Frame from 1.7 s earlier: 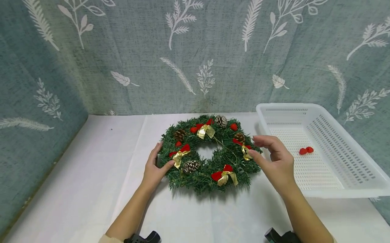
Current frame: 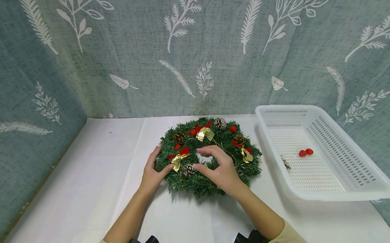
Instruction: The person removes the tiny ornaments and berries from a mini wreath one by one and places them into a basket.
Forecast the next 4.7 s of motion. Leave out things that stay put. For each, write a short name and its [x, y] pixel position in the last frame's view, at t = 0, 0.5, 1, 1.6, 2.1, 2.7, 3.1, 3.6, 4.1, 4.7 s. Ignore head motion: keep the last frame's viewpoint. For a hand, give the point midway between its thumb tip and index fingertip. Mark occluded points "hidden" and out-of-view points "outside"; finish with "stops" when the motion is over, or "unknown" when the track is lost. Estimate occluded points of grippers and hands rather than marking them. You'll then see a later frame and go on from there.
white-tipped pine cone: [190, 170] [190, 170] [191, 169] [191, 169] [192, 168] [194, 165] [193, 163] [198, 159] [205, 155] [222, 141]
right hand: [191, 159] [185, 167] [182, 170] [181, 170] [182, 170] [184, 167] [186, 164] [190, 160] [197, 156] [215, 142]

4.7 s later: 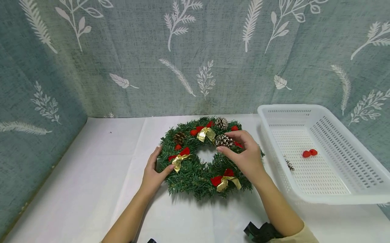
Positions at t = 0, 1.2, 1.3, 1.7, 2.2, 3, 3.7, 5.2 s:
white-tipped pine cone: [224, 141] [282, 123] [288, 123] [313, 130] [319, 132] [295, 169] stops
right hand: [216, 143] [275, 125] [280, 125] [303, 131] [312, 131] [311, 126] [287, 123] [235, 134]

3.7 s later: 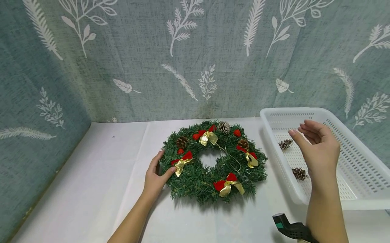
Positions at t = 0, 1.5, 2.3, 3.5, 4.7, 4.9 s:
brown pine cone: [243, 144] [243, 144] [245, 145] [246, 142] [253, 132] [254, 130]
right hand: [290, 127] [237, 137] [235, 142] [239, 141] [248, 132] [249, 132]

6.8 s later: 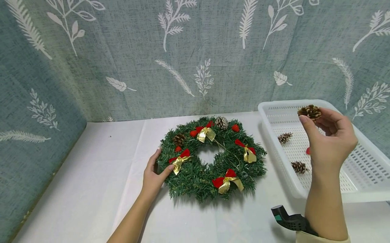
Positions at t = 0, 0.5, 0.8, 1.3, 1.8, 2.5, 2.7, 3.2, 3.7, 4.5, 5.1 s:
brown pine cone: [310, 113] [321, 114] [330, 117] [334, 119] [292, 128] stops
right hand: [303, 114] [315, 113] [326, 114] [329, 115] [333, 114] [325, 109] [317, 110] [300, 112] [284, 108] [250, 114] [235, 120]

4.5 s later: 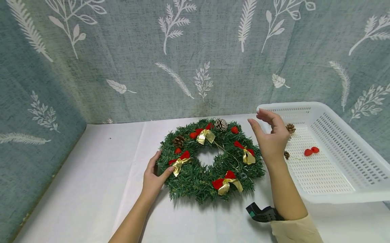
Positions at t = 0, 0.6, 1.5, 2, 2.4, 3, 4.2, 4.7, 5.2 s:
red berry ornament: [235, 130] [235, 130] [235, 130] [234, 131] [234, 130] [234, 131] [234, 127] [236, 123] [240, 120]
right hand: [249, 116] [234, 122] [228, 129] [228, 129] [227, 130] [228, 131] [228, 128] [229, 124] [234, 122]

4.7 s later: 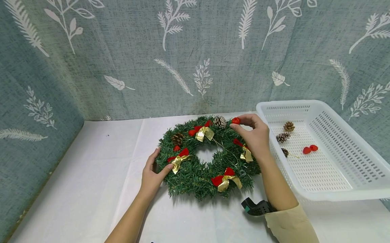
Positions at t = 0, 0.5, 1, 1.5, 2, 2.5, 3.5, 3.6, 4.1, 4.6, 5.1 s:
red berry ornament: [236, 121] [241, 118] [248, 118] [270, 112] [292, 111] [324, 113] [307, 178] [307, 178] [307, 178] [307, 178] hidden
right hand: [229, 122] [234, 120] [241, 120] [261, 115] [283, 113] [314, 113] [337, 113] [337, 113] [325, 111] [313, 107] [293, 105]

